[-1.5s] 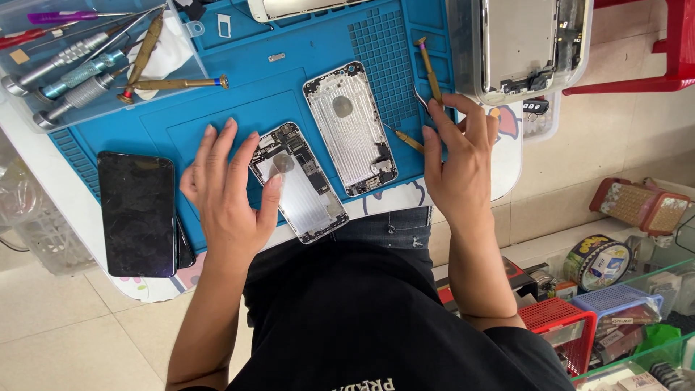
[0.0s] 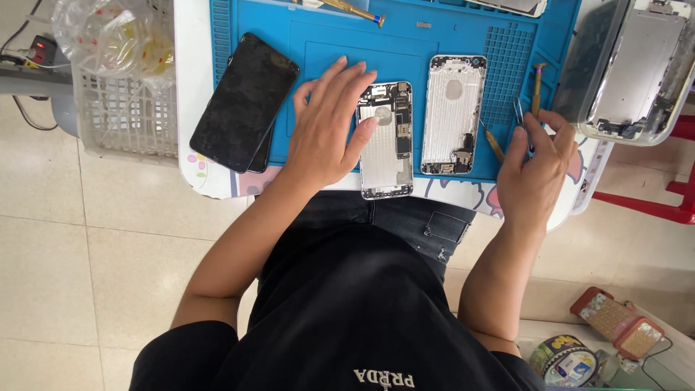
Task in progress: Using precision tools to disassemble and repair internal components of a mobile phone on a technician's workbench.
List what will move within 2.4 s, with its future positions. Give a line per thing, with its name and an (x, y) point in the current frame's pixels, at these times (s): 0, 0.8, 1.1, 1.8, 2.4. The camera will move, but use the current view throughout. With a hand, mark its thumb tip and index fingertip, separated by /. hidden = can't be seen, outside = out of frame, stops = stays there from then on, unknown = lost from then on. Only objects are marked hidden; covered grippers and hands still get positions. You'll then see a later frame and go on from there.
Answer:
gold precision screwdriver with purple collar: (536, 96) (533, 102) (539, 146) (448, 80) (445, 86)
right hand: (521, 132)/(527, 116) (522, 129)/(526, 112) (532, 127)/(558, 141) (419, 74)/(422, 68) (414, 78)/(420, 75)

